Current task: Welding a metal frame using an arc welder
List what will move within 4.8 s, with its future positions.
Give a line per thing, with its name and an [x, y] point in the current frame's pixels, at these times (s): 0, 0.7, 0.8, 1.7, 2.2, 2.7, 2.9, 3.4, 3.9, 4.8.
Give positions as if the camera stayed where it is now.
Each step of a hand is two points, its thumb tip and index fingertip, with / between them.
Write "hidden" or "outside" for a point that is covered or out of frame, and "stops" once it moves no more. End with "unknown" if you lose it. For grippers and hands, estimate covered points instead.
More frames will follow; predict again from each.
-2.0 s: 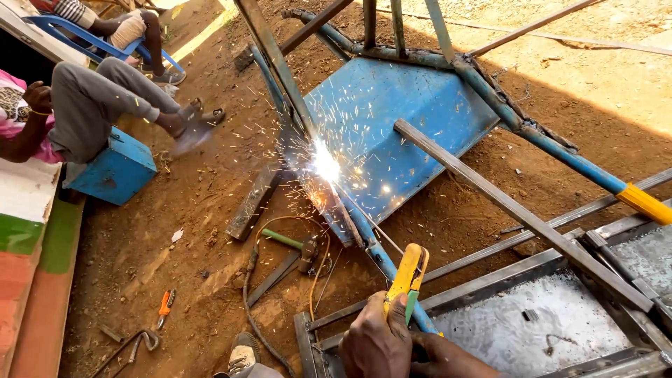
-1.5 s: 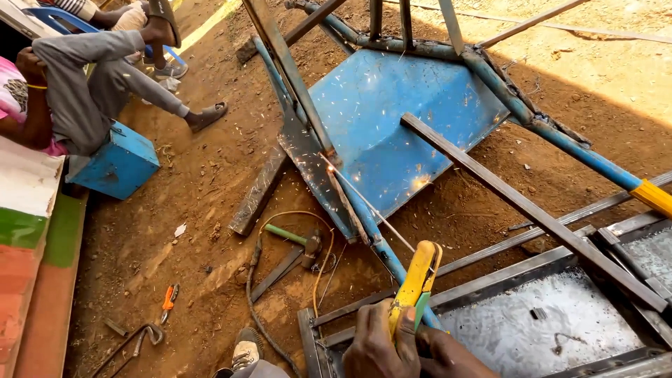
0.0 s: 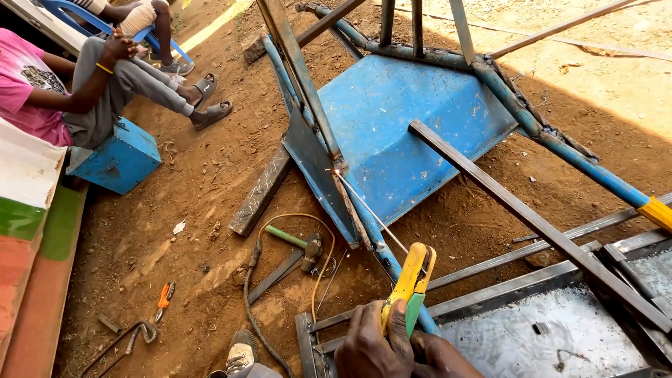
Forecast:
left hand: [401, 301]/[388, 305] [401, 302]/[389, 306] [401, 302]/[389, 307] [399, 301]/[387, 309] [398, 302]/[387, 308] [396, 301]/[386, 306] [396, 305]/[383, 307] [391, 299]/[382, 303] [392, 299]/[382, 304] [385, 295]/[379, 302]
right hand: [389, 361]/[392, 363] [391, 363]/[397, 366] [392, 365]/[393, 364] [393, 362]/[398, 366] [395, 365]/[404, 368] [392, 364]/[400, 368] [389, 364]/[384, 366] [381, 362]/[390, 369] [377, 359]/[365, 354] [376, 360]/[374, 364]

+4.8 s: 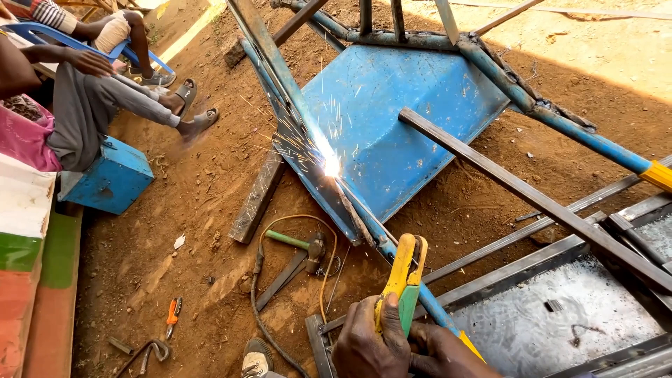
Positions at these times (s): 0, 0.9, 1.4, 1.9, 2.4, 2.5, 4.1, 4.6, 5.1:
yellow and green electrode holder with welding rod: [403, 279] [402, 282] [400, 280] [398, 278] [399, 280] [398, 280] [426, 331] [422, 325] [428, 324]
left hand: [392, 294]/[386, 301] [389, 296]/[385, 304] [387, 296]/[383, 300] [386, 292]/[381, 299] [385, 295]/[380, 299] [385, 295]/[380, 299] [411, 346]/[405, 358] [409, 340]/[401, 345] [418, 347]/[404, 346]
right hand: [390, 359]/[389, 364] [388, 359]/[384, 356] [387, 359]/[386, 359] [384, 352]/[378, 349] [386, 356]/[394, 359] [388, 356]/[397, 360] unknown

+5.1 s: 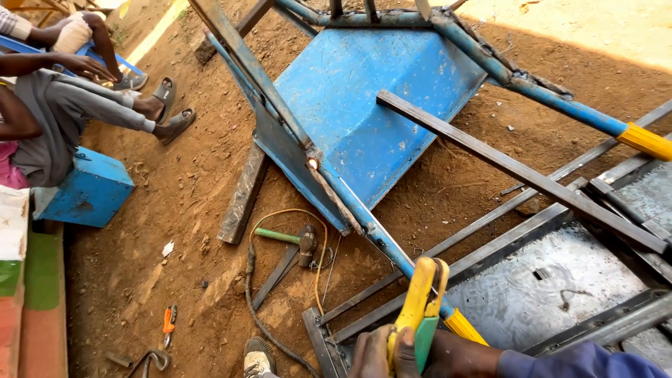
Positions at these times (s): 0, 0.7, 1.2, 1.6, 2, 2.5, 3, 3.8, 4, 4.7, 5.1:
yellow and green electrode holder with welding rod: [420, 307] [424, 307] [419, 300] [415, 298] [412, 299] [411, 300] [409, 300] [407, 298] [404, 299] [399, 303] [395, 300]
left hand: [411, 330]/[398, 331] [417, 332]/[402, 329] [412, 321]/[405, 322] [406, 317]/[403, 319] [403, 317]/[398, 322] [402, 316]/[397, 320] [400, 316]/[396, 321] [395, 314]/[392, 319] [390, 317]/[388, 319] [386, 315]/[387, 321] [383, 321]/[387, 327]
right hand: [394, 346]/[392, 353] outside/[403, 356] [420, 377]/[405, 349] outside/[398, 365] [420, 377]/[422, 377] outside/[409, 376] outside/[416, 377] [413, 376]/[421, 374] [407, 375]/[407, 369] outside/[398, 349] outside/[394, 325]

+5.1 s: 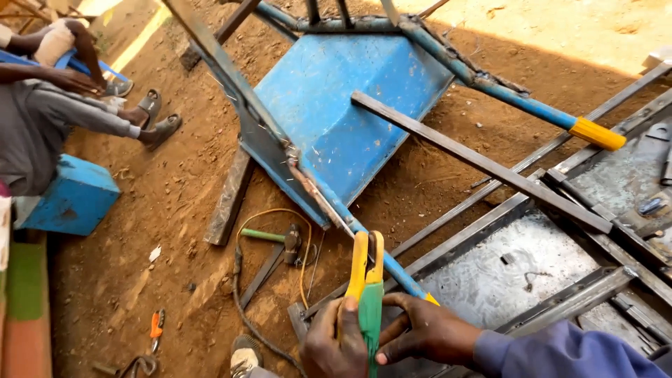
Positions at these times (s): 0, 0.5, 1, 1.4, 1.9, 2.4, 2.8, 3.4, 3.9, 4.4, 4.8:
left hand: [350, 301]/[357, 308] [361, 294]/[359, 298] [366, 295]/[362, 298] [364, 294]/[362, 296] stops
right hand: [378, 360]/[367, 309] [373, 352]/[365, 317] [370, 350]/[370, 332] [375, 345]/[396, 328] [368, 342]/[373, 328] [370, 341]/[371, 330] [366, 343]/[374, 333] [369, 344]/[372, 331] [363, 341]/[354, 326] [373, 344]/[381, 333] [371, 342]/[385, 334]

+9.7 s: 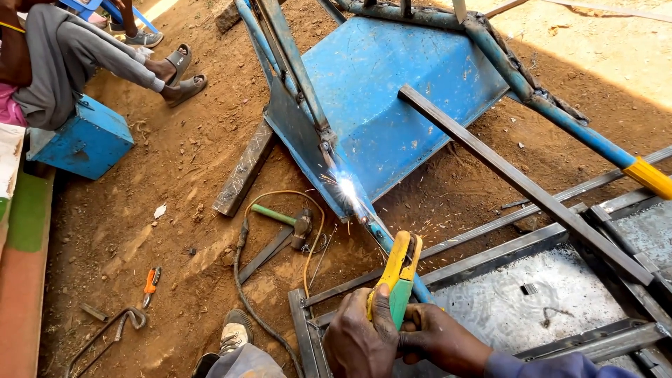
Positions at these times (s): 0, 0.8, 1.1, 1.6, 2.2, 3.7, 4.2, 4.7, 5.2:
yellow and green electrode holder with welding rod: [397, 276] [395, 273] [396, 274] [395, 274] [396, 276] [410, 301] stops
left hand: [383, 288]/[376, 294] [381, 284]/[376, 294] [381, 286]/[375, 294] [381, 286]/[376, 292] [382, 289]/[379, 300] [396, 313]/[388, 325] stops
right hand: [383, 341]/[395, 337] [384, 340]/[387, 328] [385, 343]/[392, 332] [387, 342]/[387, 332] [382, 344]/[384, 341] [398, 375]/[397, 366] [397, 375]/[394, 363] [396, 373]/[394, 364] [393, 372]/[387, 363]

